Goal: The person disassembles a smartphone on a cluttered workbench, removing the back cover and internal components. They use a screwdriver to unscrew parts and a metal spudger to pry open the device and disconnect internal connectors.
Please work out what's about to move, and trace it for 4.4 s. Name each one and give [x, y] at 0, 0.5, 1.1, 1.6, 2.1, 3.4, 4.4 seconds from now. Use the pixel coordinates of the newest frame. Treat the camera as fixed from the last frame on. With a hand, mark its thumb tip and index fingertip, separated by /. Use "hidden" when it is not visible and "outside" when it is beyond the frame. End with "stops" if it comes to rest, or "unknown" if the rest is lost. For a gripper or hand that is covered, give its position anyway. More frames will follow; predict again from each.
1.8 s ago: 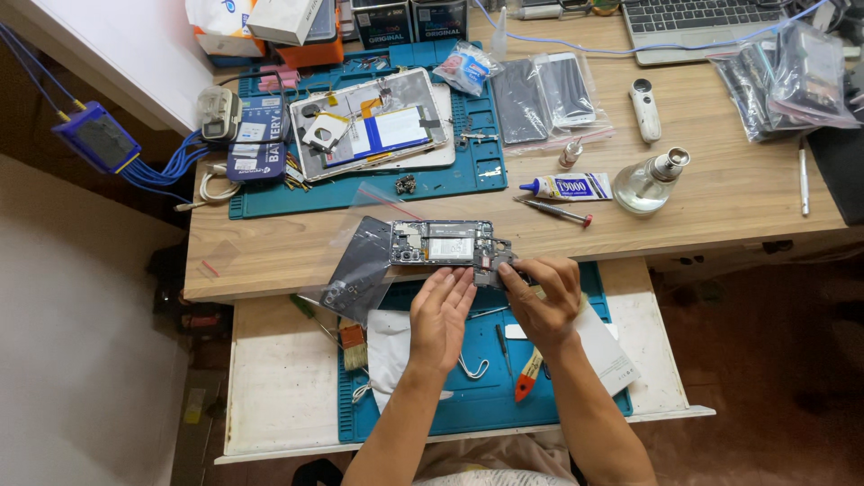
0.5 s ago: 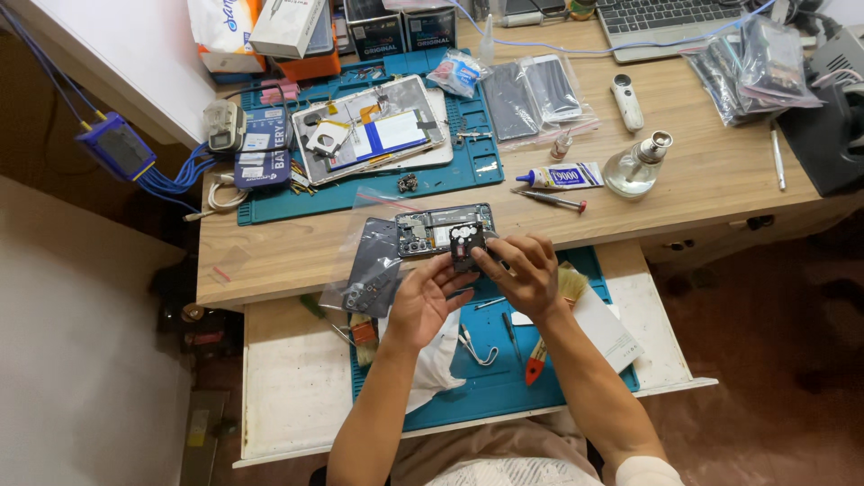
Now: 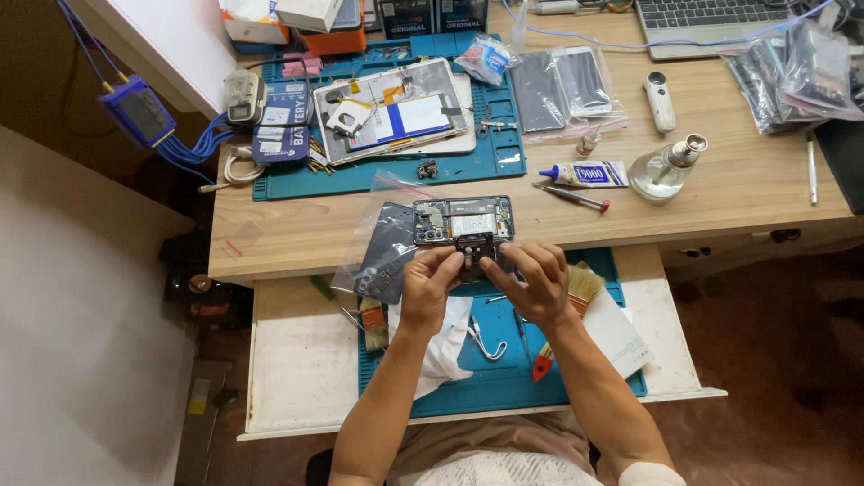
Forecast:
gray motherboard cover plate: [474, 255] [475, 261] [485, 273] [486, 276] [487, 279] [479, 273] [480, 199]
left hand: [459, 255]/[463, 248] [461, 265]/[459, 256] [470, 273]/[474, 274] [471, 279]/[472, 273] [470, 283]/[473, 279] [461, 271]/[466, 274] [468, 268]/[474, 255]
right hand: [499, 259]/[482, 265] [517, 265]/[497, 250] [479, 273]/[480, 274] [481, 280]/[483, 272] [478, 286]/[481, 279] [492, 264]/[490, 234] [494, 206]/[491, 199]

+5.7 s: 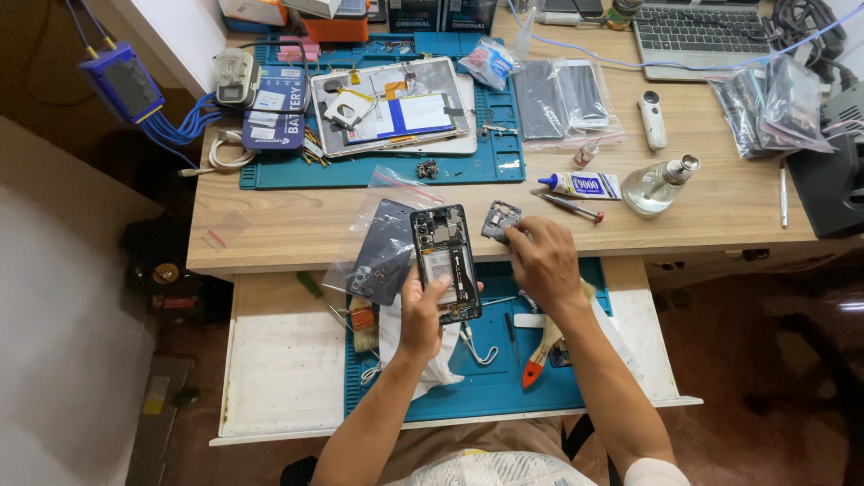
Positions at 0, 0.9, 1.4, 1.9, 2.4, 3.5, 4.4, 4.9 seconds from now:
opened black smartphone: [447, 263] [481, 286] [473, 285] [465, 288] [457, 281] stops
red-capped precision screwdriver: [570, 205] [570, 205] [570, 205] [570, 205] [558, 207] [478, 267] [483, 263] [485, 265]
left hand: [449, 276]/[448, 256] [481, 291]/[488, 273] [480, 283]/[484, 275] [466, 277]/[452, 241] [460, 274]/[448, 245] [458, 279]/[438, 242] stops
right hand: [512, 243]/[507, 232] [512, 260]/[509, 234] [510, 266]/[502, 256] [511, 261]/[505, 243] [559, 216]/[564, 202] [482, 272]/[475, 263] stops

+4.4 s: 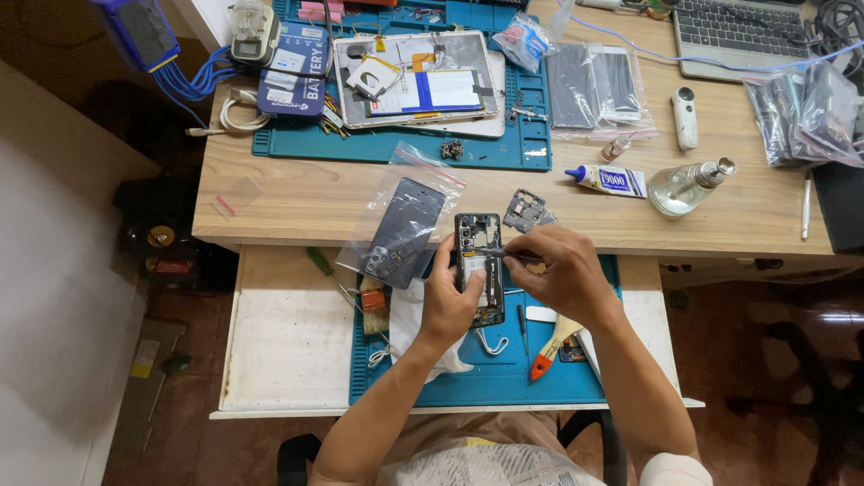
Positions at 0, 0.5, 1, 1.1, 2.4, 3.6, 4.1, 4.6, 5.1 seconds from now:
right hand: [508, 257]/[503, 249] [507, 257]/[501, 255] [510, 261]/[502, 261] [513, 262]/[503, 262] [518, 260]/[514, 251] [515, 266]/[505, 239] [516, 265]/[511, 225] stops

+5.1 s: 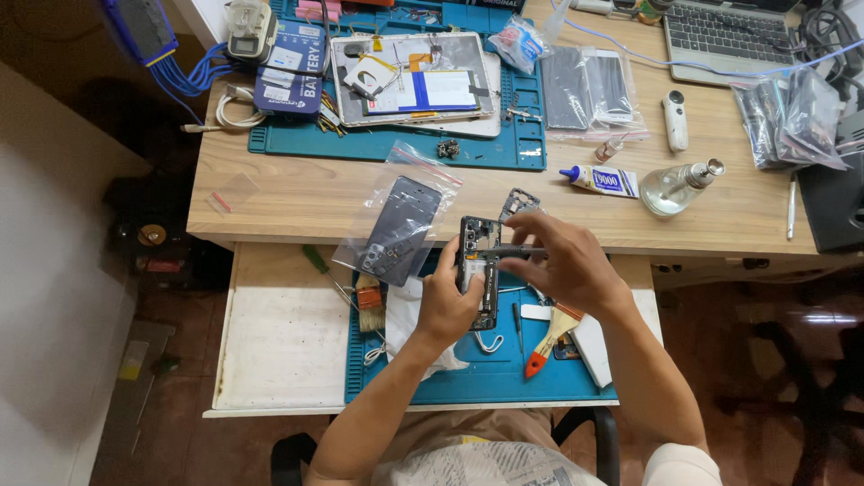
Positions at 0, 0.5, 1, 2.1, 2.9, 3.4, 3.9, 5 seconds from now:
opened black smartphone: [478, 273] [479, 273] [477, 271] [487, 265] [495, 270] [499, 273] [505, 276] [459, 248]
red-capped precision screwdriver: [516, 251] [517, 251] [521, 251] [573, 211] stops
left hand: [484, 279]/[468, 233] [484, 278]/[468, 232] [480, 275]/[466, 231] [493, 275]/[471, 239] [498, 279]/[467, 213] [505, 282]/[478, 218] [506, 282]/[484, 220] [458, 256]/[413, 202]
right hand: [510, 260]/[505, 225] [515, 257]/[509, 227] [520, 258]/[510, 243] [541, 230]/[542, 226] [513, 255]/[498, 230] [519, 255]/[501, 237] [518, 260]/[503, 240] [551, 265]/[549, 274]

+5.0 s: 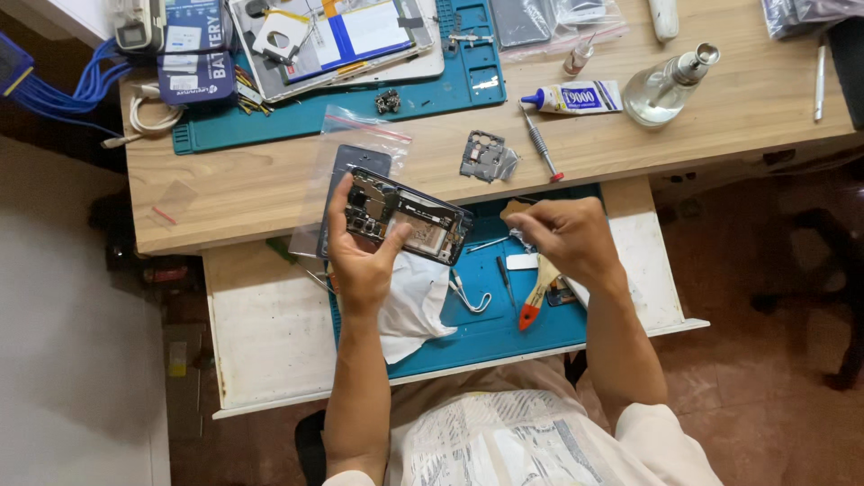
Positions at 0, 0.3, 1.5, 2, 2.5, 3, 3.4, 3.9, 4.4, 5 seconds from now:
opened black smartphone: [405, 217] [380, 214] [430, 225] [449, 239] [445, 239] stops
silver metal spudger: [819, 81] [819, 81] [822, 90] [566, 239] [483, 253] [483, 249] [544, 206] [536, 215] [524, 213] [532, 224]
left hand: [406, 226]/[341, 178] [388, 223]/[309, 184] [428, 229]/[374, 177] [441, 248]/[391, 185] [448, 246]/[399, 187] [443, 242]/[392, 184] [434, 242]/[381, 183] [426, 241]/[372, 185] [437, 243]/[382, 185] [435, 243]/[380, 184]
right hand: [512, 215]/[512, 226] [544, 231]/[541, 224] [813, 108]/[829, 72] [540, 253]/[540, 221] [473, 243]/[468, 232] [472, 244]/[469, 233] [551, 204]/[529, 198] [603, 251]/[532, 203] [530, 221]/[521, 183] [541, 207]/[529, 200]

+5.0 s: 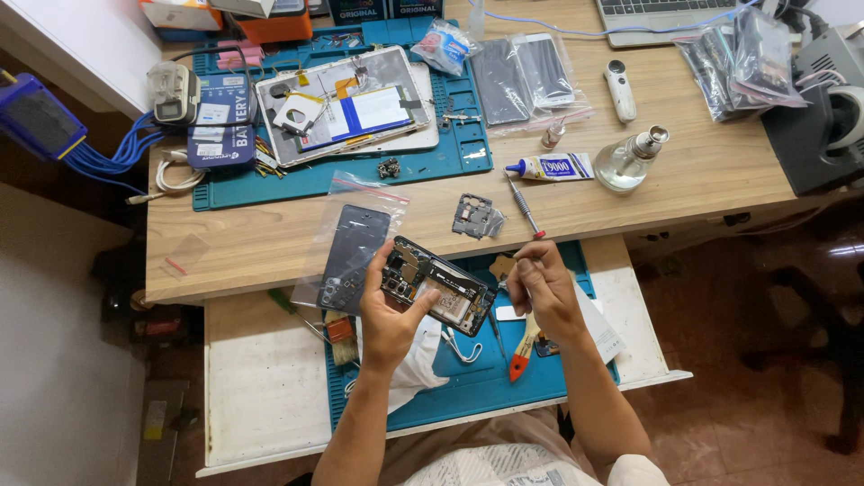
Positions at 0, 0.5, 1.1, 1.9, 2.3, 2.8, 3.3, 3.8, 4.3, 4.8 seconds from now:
silver metal spudger: [518, 277] [527, 286] [532, 286] [540, 273] [544, 277] [540, 274] [535, 273] [532, 268] [512, 271] [475, 295]
left hand: [432, 294]/[383, 240] [438, 296]/[391, 242] [437, 297]/[390, 241] [433, 294]/[385, 240] [430, 292]/[381, 238] [417, 288]/[365, 239] [413, 289]/[360, 240] [430, 295]/[384, 241] [443, 296]/[398, 242] [441, 293]/[398, 239]
right hand: [527, 262]/[516, 256] [531, 262]/[520, 260] [542, 254]/[515, 245] [512, 269]/[506, 255] [505, 281]/[506, 262] [509, 269]/[504, 254] [522, 277]/[521, 253] [525, 260]/[523, 248] [474, 270]/[477, 261] [440, 280]/[448, 275]

